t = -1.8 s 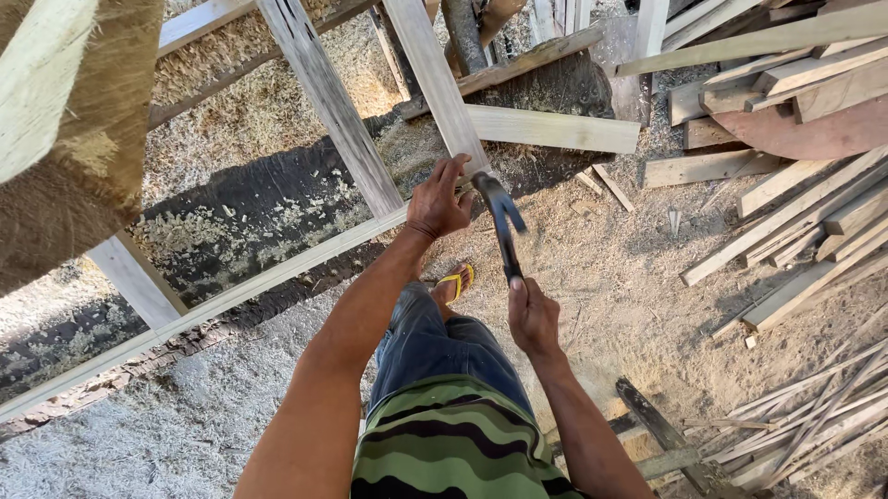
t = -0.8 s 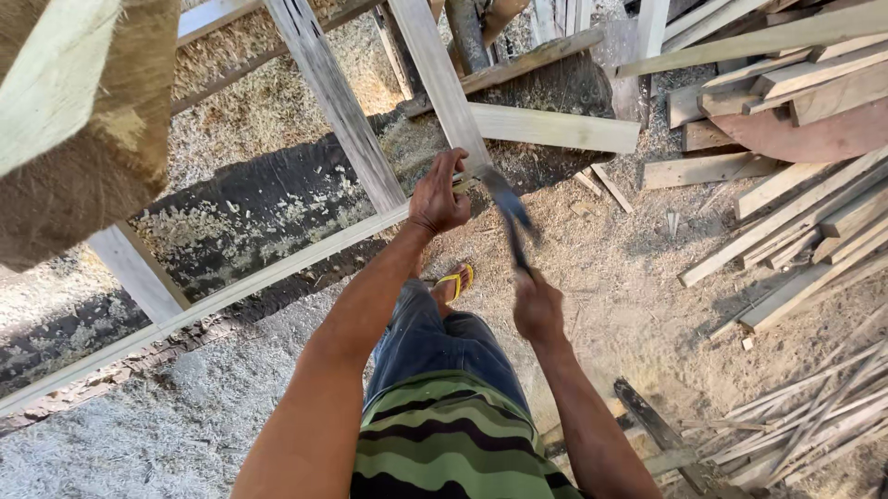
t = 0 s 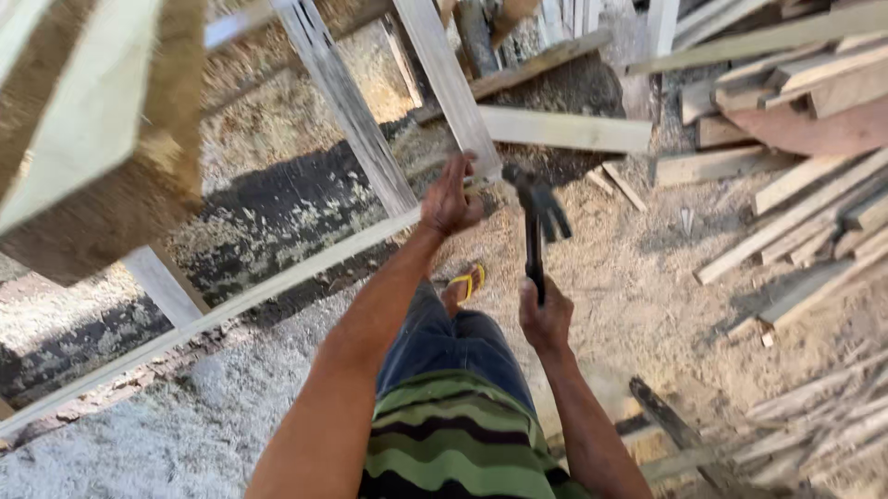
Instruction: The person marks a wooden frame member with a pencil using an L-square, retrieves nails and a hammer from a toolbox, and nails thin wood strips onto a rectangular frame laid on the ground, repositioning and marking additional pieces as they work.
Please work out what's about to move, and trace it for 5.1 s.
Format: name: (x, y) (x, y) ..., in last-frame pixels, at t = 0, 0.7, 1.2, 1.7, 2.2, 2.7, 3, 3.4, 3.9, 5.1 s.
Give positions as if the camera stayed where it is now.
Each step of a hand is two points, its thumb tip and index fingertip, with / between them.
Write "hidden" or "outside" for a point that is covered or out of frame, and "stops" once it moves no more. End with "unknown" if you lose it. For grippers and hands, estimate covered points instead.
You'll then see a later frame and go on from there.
black claw hammer: (534, 230) (557, 203) (561, 187) (555, 210) (557, 210) (546, 221) (523, 229) (551, 221) (518, 228) (539, 234)
left hand: (470, 190)/(478, 146) (510, 281)/(520, 263) (494, 166)/(500, 158) (502, 162)/(510, 158) (499, 161)/(514, 162) (505, 169)/(515, 165) (504, 167)/(514, 163) (489, 181)/(502, 160) (501, 177)/(505, 169) (511, 186)/(510, 152)
right hand: (520, 273)/(521, 281) (515, 264)/(515, 273) (522, 246)/(527, 255) (530, 270)/(533, 277) (560, 279)/(536, 283) (550, 285)/(531, 297) (534, 276)/(524, 290) (556, 281)/(537, 296) (529, 276)/(519, 298) (542, 290)/(524, 308)

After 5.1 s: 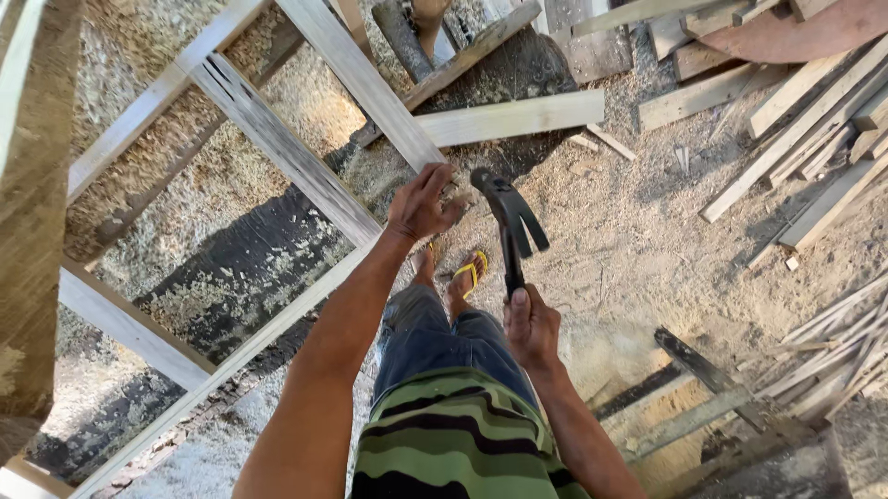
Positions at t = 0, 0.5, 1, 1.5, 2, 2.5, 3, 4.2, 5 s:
black claw hammer: (508, 233) (484, 233) (494, 230) (518, 232) (508, 228) (499, 230) (490, 232) (519, 226) (490, 202)
left hand: (469, 192)/(459, 159) (460, 184)/(460, 171) (461, 180)/(461, 172) (471, 189)/(467, 165) (464, 182)/(466, 168) (463, 184)/(470, 163) (463, 189)/(441, 141) (465, 181)/(439, 137) (390, 192)/(419, 200)
right hand: (519, 290)/(508, 308) (501, 279)/(497, 297) (510, 277)/(500, 287) (533, 294)/(520, 305) (526, 288)/(514, 300) (512, 271)/(509, 284) (503, 271)/(501, 283) (526, 286)/(524, 286) (466, 280)/(473, 270)

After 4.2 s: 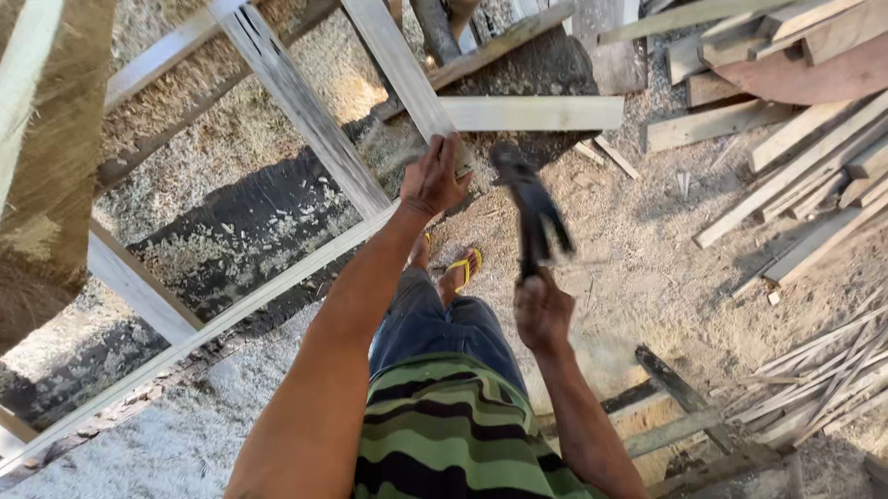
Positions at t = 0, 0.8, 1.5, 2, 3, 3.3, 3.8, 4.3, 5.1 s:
black claw hammer: (529, 215) (504, 188) (471, 201) (461, 218) (445, 256) (439, 261) (439, 262) (452, 268) (429, 262)
small bunch of nails: hidden (426, 205) (422, 265) hidden hidden hidden hidden hidden hidden
left hand: (479, 167)/(460, 118) (406, 165)/(434, 177) (411, 236)/(426, 246) (387, 239)/(389, 233) (378, 219)/(380, 214) stops
right hand: (529, 274)/(526, 276) (471, 262)/(478, 253) (450, 278)/(452, 278) (448, 291)/(455, 292) (470, 318)/(469, 320) (467, 322)/(467, 329) (461, 315)/(464, 321) (470, 320)/(469, 322) (454, 302)/(460, 312)

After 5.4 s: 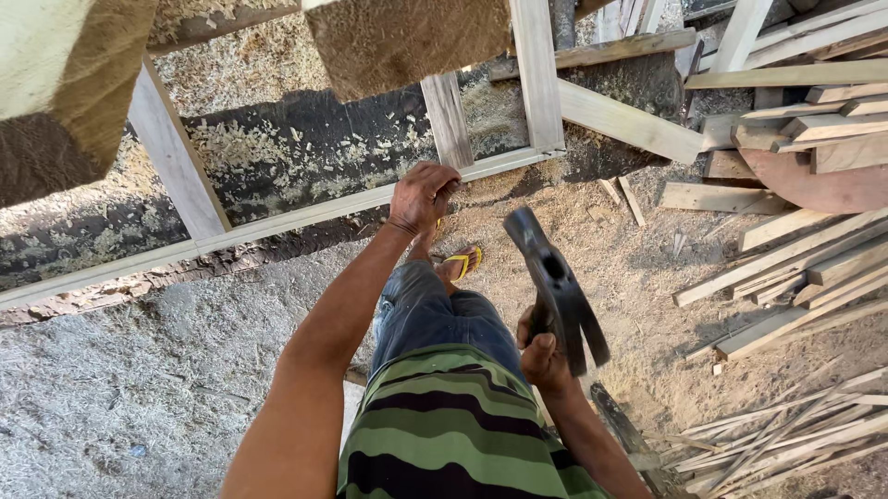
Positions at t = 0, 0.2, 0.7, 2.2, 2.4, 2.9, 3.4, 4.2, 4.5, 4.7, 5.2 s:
black claw hammer: (551, 294) (484, 237) (534, 256) (517, 225) (591, 318) (531, 212) (516, 228) (670, 351) (672, 355) (651, 329) (596, 250)
left hand: (467, 180)/(462, 173) (462, 177)/(463, 171) (455, 196)/(431, 165) (439, 188)/(430, 166) (440, 190)/(428, 168) (462, 212)/(432, 167) (510, 280)/(516, 250) (613, 368)/(601, 373) (612, 377)/(606, 382) (610, 361)/(606, 367) (503, 320)/(513, 288)
right hand: (533, 314)/(518, 295) (502, 281)/(500, 288) (538, 311)/(519, 311) (531, 287)/(525, 297) (544, 294)/(522, 283) (501, 276)/(508, 267) (495, 290)/(496, 301) (608, 378)/(598, 375) (603, 387)/(594, 388) (587, 376)/(582, 377) (529, 298)/(525, 300)

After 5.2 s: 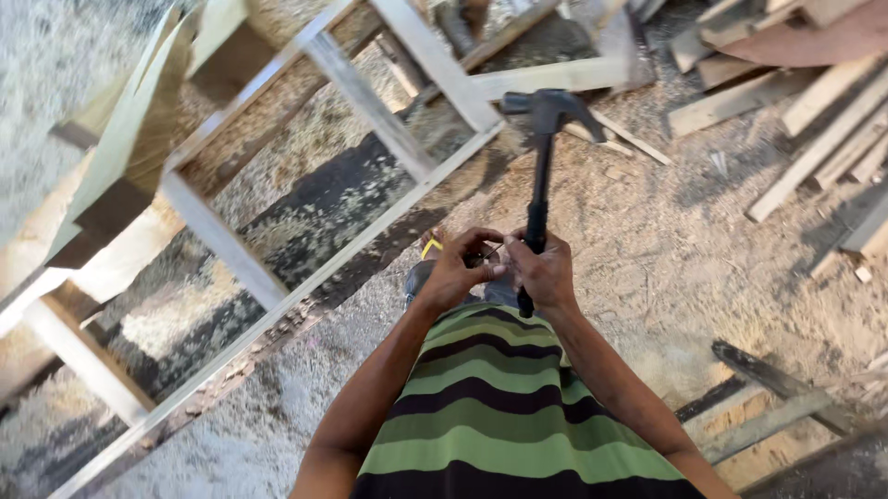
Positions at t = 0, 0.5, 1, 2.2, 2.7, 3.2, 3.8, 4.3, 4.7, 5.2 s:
black claw hammer: (542, 173) (489, 173) (490, 191) (500, 198) (497, 199) (483, 207) (495, 205) (489, 208) (481, 210) (476, 210)
thin metal nail: (497, 248) (412, 200) (430, 180) hidden hidden hidden hidden hidden hidden hidden
left hand: (504, 268)/(503, 240) (419, 189)/(420, 184) (433, 167)/(435, 159) (438, 176)/(442, 162) (445, 187)/(430, 166) (451, 182)/(444, 169) (443, 180)/(443, 171) (442, 178)/(442, 171) (444, 179)/(441, 169) (439, 199)/(415, 183)
right hand: (510, 238)/(510, 241) (465, 228)/(468, 236) (487, 244)/(495, 248) (513, 243)/(513, 259) (513, 242)/(515, 262) (501, 242)/(507, 265) (512, 248)/(514, 267) (509, 249)/(512, 267) (499, 245)/(503, 266) (493, 246)/(497, 268)

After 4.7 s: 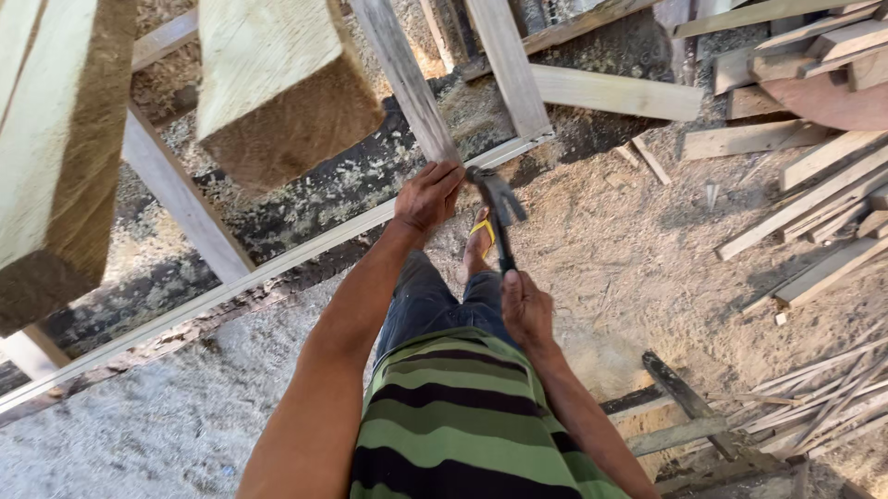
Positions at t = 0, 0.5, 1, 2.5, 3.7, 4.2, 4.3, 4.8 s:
black claw hammer: (498, 225) (492, 222) (511, 234) (637, 301) (355, 311) (216, 420) (177, 443) outside
left hand: (466, 180)/(467, 169) (451, 195)/(428, 168) (446, 196)/(427, 171) (447, 195)/(429, 175) (363, 357)/(394, 335) (244, 457)/(286, 441) (207, 477)/(251, 464) outside
right hand: (510, 272)/(505, 289) (503, 272)/(498, 291) (499, 289)/(500, 288) (573, 328)/(543, 294) (383, 375)/(381, 368) (277, 456)/(291, 442) (244, 472)/(260, 456) outside

